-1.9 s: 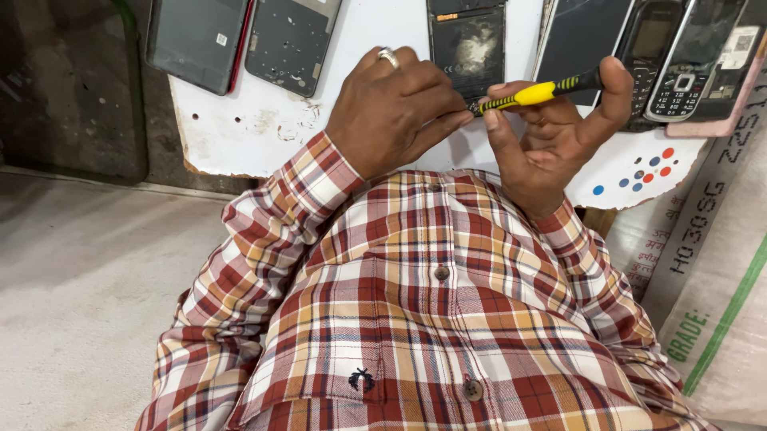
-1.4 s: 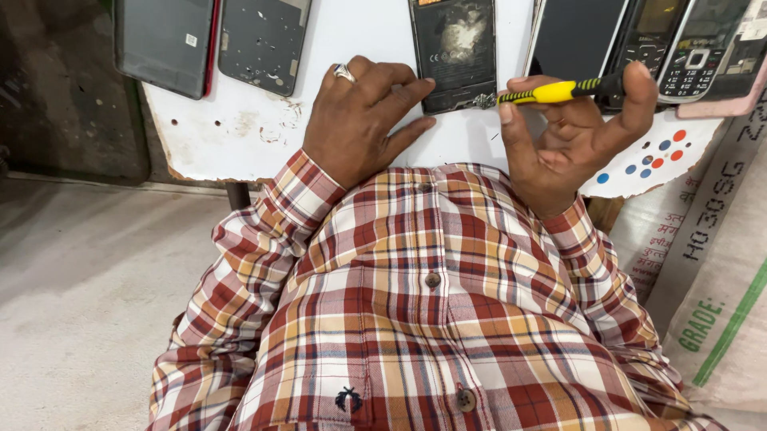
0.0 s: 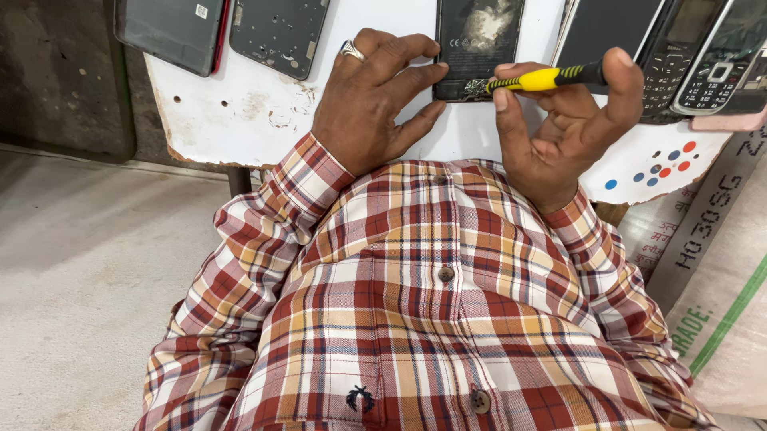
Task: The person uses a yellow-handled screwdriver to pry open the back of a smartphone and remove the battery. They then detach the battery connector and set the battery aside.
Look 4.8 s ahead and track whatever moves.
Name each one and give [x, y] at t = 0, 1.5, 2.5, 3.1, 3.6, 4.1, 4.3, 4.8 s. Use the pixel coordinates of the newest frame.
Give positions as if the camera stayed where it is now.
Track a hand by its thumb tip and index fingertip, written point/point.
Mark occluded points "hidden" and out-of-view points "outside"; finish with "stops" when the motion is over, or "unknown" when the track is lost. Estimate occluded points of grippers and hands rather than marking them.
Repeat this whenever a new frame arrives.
yellow and black screwdriver: [537, 80] [505, 77] [574, 89] [580, 101] [579, 99] [543, 76] [542, 64] [522, 82]
opened smartphone with exposed battery: [478, 34] [472, 31] [478, 29] [478, 29] [478, 29] [478, 29] [492, 17] outside
left hand: [436, 104]/[440, 69] [433, 105]/[432, 72] [425, 104]/[429, 74] [425, 96]/[442, 81] [427, 97]/[443, 87] [461, 32]/outside outside outside
right hand: [504, 91]/[611, 58] [473, 92]/[557, 51] [549, 102]/[665, 83] [551, 115]/[671, 92] [549, 108]/[670, 87] [534, 103]/[545, 51] [487, 108]/[520, 54] [490, 108]/[501, 79]

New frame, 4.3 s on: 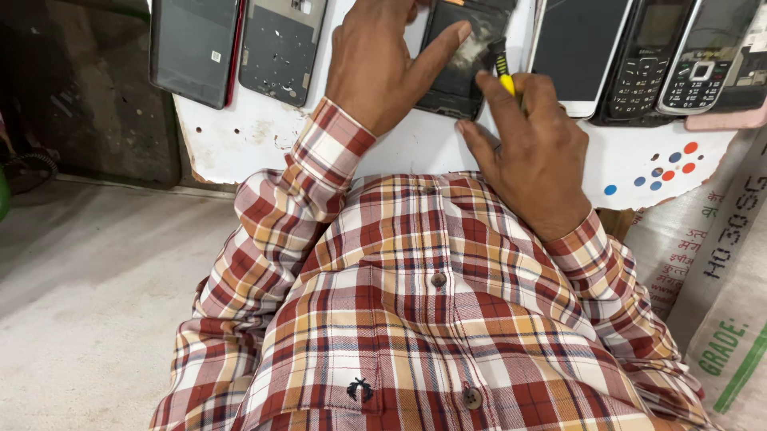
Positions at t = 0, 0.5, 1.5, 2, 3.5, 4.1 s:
yellow and black screwdriver: [507, 83] [492, 100] [500, 104] [501, 104] [501, 109] [556, 143]
opened smartphone with exposed battery: [463, 46] [468, 27] [449, 34] [447, 33] [438, 49] [456, 51]
black motherboard cover plate: hidden outside outside outside [285, 23] [285, 23]
small black speaker module strip: [446, 107] [438, 103] [443, 113] [442, 114] [446, 127] [466, 151]
left hand: [461, 28]/outside outside outside outside outside [428, 78]/[439, 22]
right hand: [463, 125]/[485, 76] [466, 125]/[472, 99] [482, 127]/[477, 105] [483, 127]/[479, 103] [470, 137]/[482, 114] [504, 166]/[531, 142]

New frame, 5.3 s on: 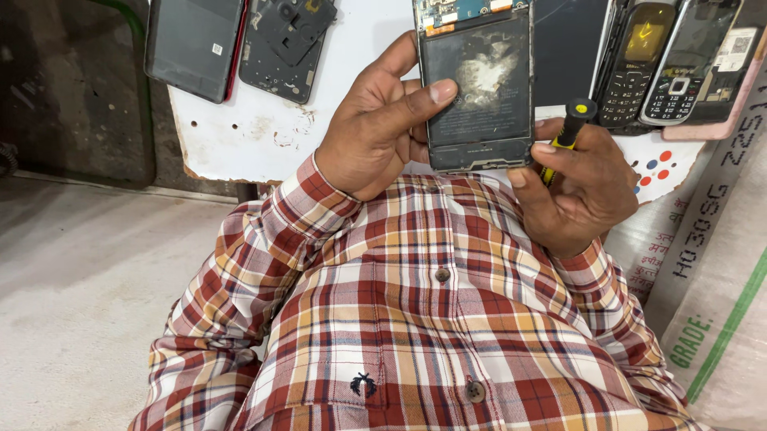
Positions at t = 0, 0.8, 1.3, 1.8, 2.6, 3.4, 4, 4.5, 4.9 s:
yellow and black screwdriver: [560, 145] [551, 135] [556, 135] [550, 140] [532, 145] [519, 134] [515, 131] [515, 143] [517, 142]
opened smartphone with exposed battery: [476, 62] [466, 66] [477, 67] [471, 64] [459, 61] [458, 65] [457, 67] [466, 65] [468, 66]
small black speaker module strip: [479, 156] [476, 148] [483, 149] [470, 153] [459, 154] [456, 152] [455, 153] [464, 151] [466, 151]
left hand: [443, 88]/[457, 30] [444, 85]/[450, 35] [427, 77]/[457, 43] [421, 69]/[458, 43] [417, 72]/[452, 46] [421, 73]/[452, 49] [423, 73]/[453, 54] [435, 79]/[461, 56] [436, 78]/[462, 58]
right hand: [508, 169]/[544, 150] [510, 154]/[536, 134] [514, 155]/[543, 138] [504, 169]/[535, 145] [488, 173]/[515, 153] [503, 163]/[505, 148] [506, 155]/[505, 149] [500, 149]/[498, 138] [503, 150]/[499, 137]

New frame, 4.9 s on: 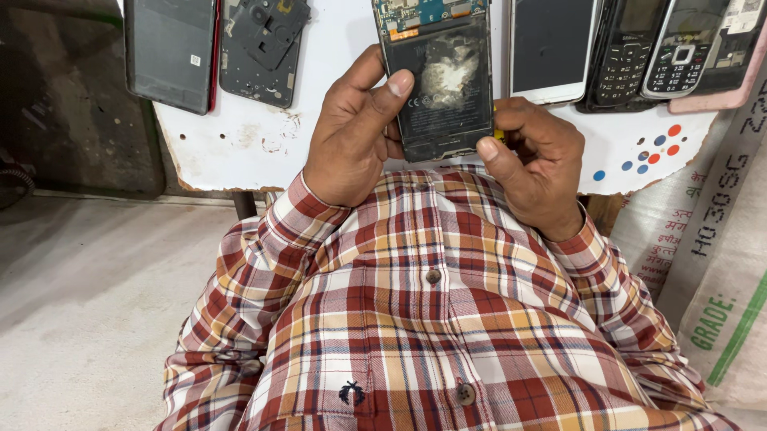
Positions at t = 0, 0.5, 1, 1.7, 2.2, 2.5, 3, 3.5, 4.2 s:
yellow and black screwdriver: [499, 133] [519, 118] [494, 114] [506, 136] [497, 116] [478, 122] [509, 107] [505, 99] hidden
opened smartphone with exposed battery: [437, 60] [425, 57] [449, 71] [355, 42] [337, 45] [346, 48] [416, 60] [395, 53] [439, 64]
small black speaker module strip: [446, 147] [437, 136] [437, 150] [448, 127] [437, 118] [425, 137] [431, 139] [439, 143] [439, 143]
left hand: [401, 77]/[429, 52] [395, 74]/[419, 46] [422, 97]/[434, 60] [318, 48]/[333, 20] [292, 49]/[311, 25] [310, 53]/[328, 22] [385, 88]/[406, 49] [343, 66]/[388, 37] [379, 96]/[419, 55]
right hand: [484, 143]/[481, 129] [458, 154]/[481, 123] [459, 160]/[481, 148] [470, 146]/[483, 148] [462, 145]/[472, 126] [454, 151]/[461, 139] [451, 138]/[473, 84] [463, 109]/[468, 83] [425, 82]/[447, 52]

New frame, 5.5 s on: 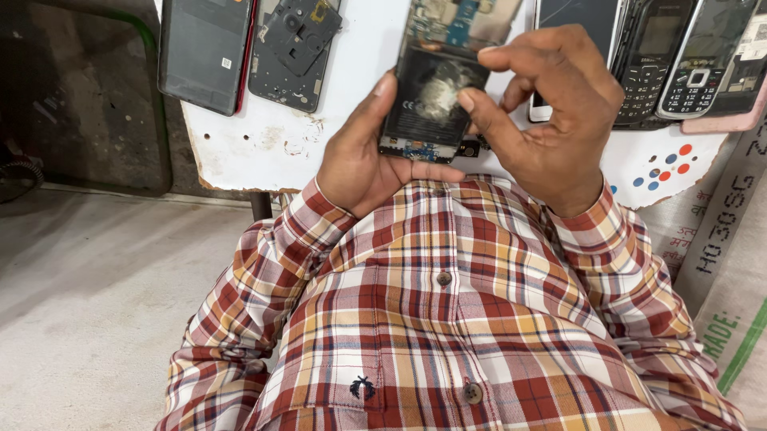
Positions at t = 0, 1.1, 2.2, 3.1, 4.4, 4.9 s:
opened smartphone with exposed battery: [446, 69] [439, 61] [436, 72] [430, 59] [427, 70] [423, 79]
left hand: [382, 83]/[437, 67] [385, 78]/[439, 71] [409, 95]/[416, 34] [390, 96]/[418, 48] [415, 97]/[392, 38] [446, 136]/[346, 8]
right hand: [470, 97]/[492, 64] [428, 140]/[472, 84] [443, 141]/[451, 88] [442, 155]/[459, 86] [491, 137]/[494, 112] [470, 153]/[479, 127]

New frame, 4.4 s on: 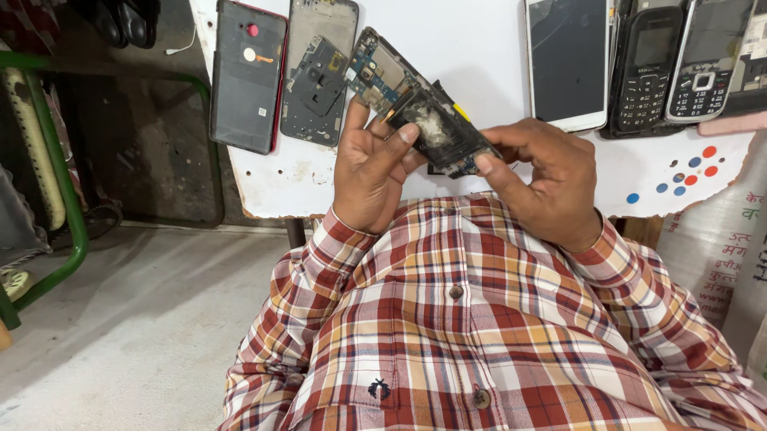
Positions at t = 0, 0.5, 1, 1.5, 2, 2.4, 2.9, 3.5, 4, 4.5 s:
yellow and black screwdriver: [461, 113] [461, 113] [461, 113] [461, 113] [553, 125] [509, 195] [524, 183] [552, 128] [513, 188] [544, 160]
opened smartphone with exposed battery: [419, 105] [415, 113] [410, 115] [349, 96] [370, 111] [374, 111] [386, 112] [395, 118] [399, 116] [392, 121]
left hand: [411, 128]/[391, 81] [441, 160]/[347, 63] [429, 155]/[340, 58] [330, 103]/[336, 81] [384, 124]/[368, 81] [397, 129]/[390, 88] [413, 138]/[420, 105] [388, 123]/[424, 101] [400, 129]/[430, 105] [376, 117]/[421, 111]
right hand: [480, 158]/[482, 136] [464, 173]/[470, 150] [460, 181]/[468, 160] [471, 142]/[492, 125] [528, 132]/[547, 116] [477, 186]/[499, 175] [490, 171]/[507, 153] [525, 134]/[535, 124] [484, 174]/[500, 164] [505, 160]/[520, 145]

